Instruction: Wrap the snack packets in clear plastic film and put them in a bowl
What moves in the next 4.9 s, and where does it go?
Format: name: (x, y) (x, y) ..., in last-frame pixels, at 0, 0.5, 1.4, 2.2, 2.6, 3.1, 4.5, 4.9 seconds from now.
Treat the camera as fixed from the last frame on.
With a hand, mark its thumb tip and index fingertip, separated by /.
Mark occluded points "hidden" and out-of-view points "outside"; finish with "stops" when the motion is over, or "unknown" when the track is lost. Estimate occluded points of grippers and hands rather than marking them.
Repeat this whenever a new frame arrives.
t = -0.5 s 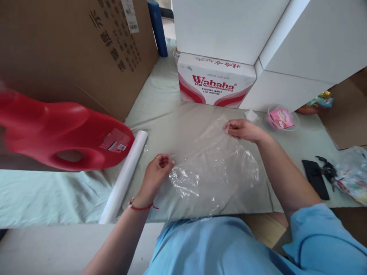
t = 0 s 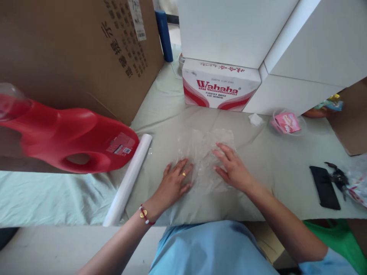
clear plastic film sheet: (204, 157) (216, 165) (207, 160) (234, 155) (234, 155) (234, 155) (230, 157) (224, 153)
crumpled white tissue: (256, 120) (256, 120) (256, 120) (256, 120) (253, 117) (243, 116) stops
left hand: (188, 179)/(193, 164) (179, 153)/(181, 150) (196, 151)/(194, 137) (187, 167)/(184, 151) (194, 171)/(190, 155) (194, 167)/(189, 151) (207, 171)/(203, 154) (207, 171)/(205, 155)
right hand: (220, 163)/(216, 151) (231, 159)/(232, 146) (212, 144)/(210, 135) (245, 164)/(243, 155) (251, 124)/(253, 119) (240, 152)/(236, 143) (234, 130)/(236, 129) (234, 125)/(237, 126)

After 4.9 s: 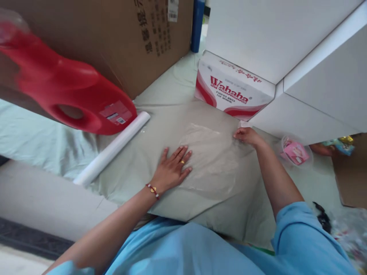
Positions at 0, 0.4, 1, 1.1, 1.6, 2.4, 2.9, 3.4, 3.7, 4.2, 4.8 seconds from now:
clear plastic film sheet: (211, 157) (202, 161) (202, 155) (203, 154) (201, 152) stops
roll of plastic film: (114, 148) (114, 148) (114, 148) (114, 148) (114, 148) (114, 148) (114, 148) (114, 148) (120, 149) (167, 158) (160, 163)
left hand: (189, 168)/(193, 152) (190, 170)/(193, 156) (189, 170)/(192, 155) (189, 170)/(192, 154) (189, 161)/(190, 146) (184, 153)/(189, 142) (153, 155)/(154, 160) (108, 167)/(99, 151) (114, 166)/(105, 161) (160, 188)/(154, 183) (149, 182)/(157, 186)
right hand: (233, 133)/(236, 135) (203, 133)/(205, 131) (200, 124)/(205, 126) (201, 124)/(207, 127) (209, 151)/(214, 137) (233, 147)/(231, 143) (235, 167)/(233, 160) (230, 183)/(231, 173) (219, 181)/(217, 174) (188, 152)/(183, 157) (187, 147)/(178, 151)

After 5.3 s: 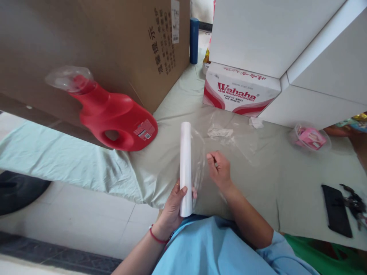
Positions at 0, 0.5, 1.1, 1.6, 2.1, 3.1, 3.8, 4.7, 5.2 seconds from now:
clear plastic film sheet: (231, 134) (231, 134) (231, 134) (231, 134) (231, 134) (277, 126) (283, 130) stops
roll of plastic film: (186, 169) (180, 167) (196, 168) (192, 167) (194, 167) (181, 179) (191, 177) (198, 170) (197, 168)
clear plastic film sheet: (198, 164) (190, 161) (206, 151) (210, 155) (219, 164) (211, 174) (213, 176) (224, 169) (222, 170)
left hand: (188, 188)/(190, 180) (189, 183)/(184, 179) (199, 187)/(197, 172) (201, 168)/(199, 167) (203, 169)/(196, 167) (191, 175)/(183, 174) (201, 174)/(195, 170) (208, 174)/(202, 165) (202, 171)/(197, 164)
right hand: (210, 154)/(208, 159) (236, 143)/(235, 139) (204, 153)/(205, 163) (221, 153)/(224, 163) (240, 156)/(239, 164) (274, 122)/(281, 121) (232, 158)/(226, 157) (243, 161)/(242, 157) (242, 156)/(242, 157)

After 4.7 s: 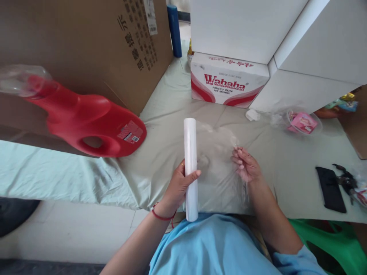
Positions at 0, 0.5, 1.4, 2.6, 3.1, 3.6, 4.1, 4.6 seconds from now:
roll of plastic film: (191, 169) (192, 166) (179, 174) (150, 165) (152, 162) (161, 159) stops
clear plastic film sheet: (219, 164) (217, 166) (216, 167) (198, 168) (200, 170) (200, 174) stops
white paper cup: hidden hidden hidden (180, 68) (180, 68) (162, 108) (199, 117) (226, 139)
crumpled wad of clear plastic: hidden hidden hidden (179, 59) (179, 59) (157, 95) (200, 117) (225, 116)
left hand: (202, 171)/(196, 163) (196, 169)/(191, 163) (192, 170)/(182, 165) (160, 156)/(152, 145) (160, 159)/(163, 150) (172, 118)/(165, 103) (196, 130)/(199, 130) (215, 149)/(226, 145)
right hand: (238, 153)/(237, 150) (236, 149)/(236, 150) (255, 140)/(252, 146) (237, 145)/(236, 149) (240, 153)/(239, 155) (252, 156)/(251, 157) (264, 156)/(262, 155) (224, 147)/(220, 136)

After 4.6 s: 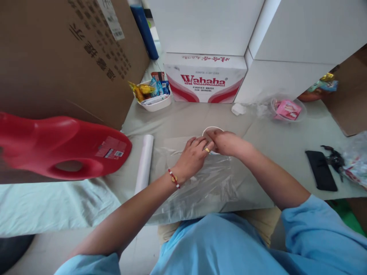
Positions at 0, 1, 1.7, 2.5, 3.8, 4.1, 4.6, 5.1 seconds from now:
roll of plastic film: (144, 170) (144, 170) (144, 177) (136, 185) (141, 185) (141, 185) (143, 177) (143, 183)
white paper cup: (213, 139) (210, 142) (210, 142) (210, 142) (210, 142) (229, 135) (358, 80) hidden
white square bowl: (154, 99) (154, 99) (149, 100) (194, 108) (274, 147) stops
bunch of snack packets: (151, 89) (151, 89) (147, 88) hidden (207, 112) stops
crumpled wad of clear plastic: (210, 115) (255, 106) stops
left hand: (203, 151)/(214, 144) (138, 180)/(134, 163) (147, 190)/(141, 179) (140, 199)/(133, 189) (147, 175)/(136, 171) (147, 175)/(138, 172) stops
right hand: (213, 147)/(207, 136) (256, 106)/(265, 100) (164, 105)/(162, 105) (209, 109)/(215, 110) (234, 158)/(227, 149) (237, 152)/(231, 150) (348, 85)/(352, 87) (308, 124)/(299, 127)

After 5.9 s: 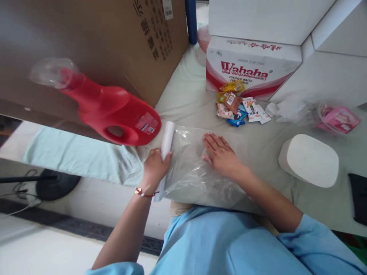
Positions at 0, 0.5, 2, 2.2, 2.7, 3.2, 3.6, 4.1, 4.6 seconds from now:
clear plastic film sheet: (206, 167) (207, 167) (223, 167) (221, 168) (223, 165) (221, 167) (225, 166) stops
left hand: (169, 152)/(162, 152) (174, 147)/(166, 146) (210, 161)/(212, 146) (210, 163)/(214, 146) (210, 163)/(214, 148) (211, 165)/(214, 147) (211, 164)/(214, 147) (211, 163)/(214, 147) (211, 161)/(214, 146)
right hand: (205, 157)/(203, 142) (225, 162)/(225, 147) (250, 161)/(249, 146) (243, 204)/(236, 186) (221, 204)/(213, 189) (228, 178)/(221, 175) (201, 190)/(202, 187) (194, 192)/(195, 193) (183, 198)/(185, 196)

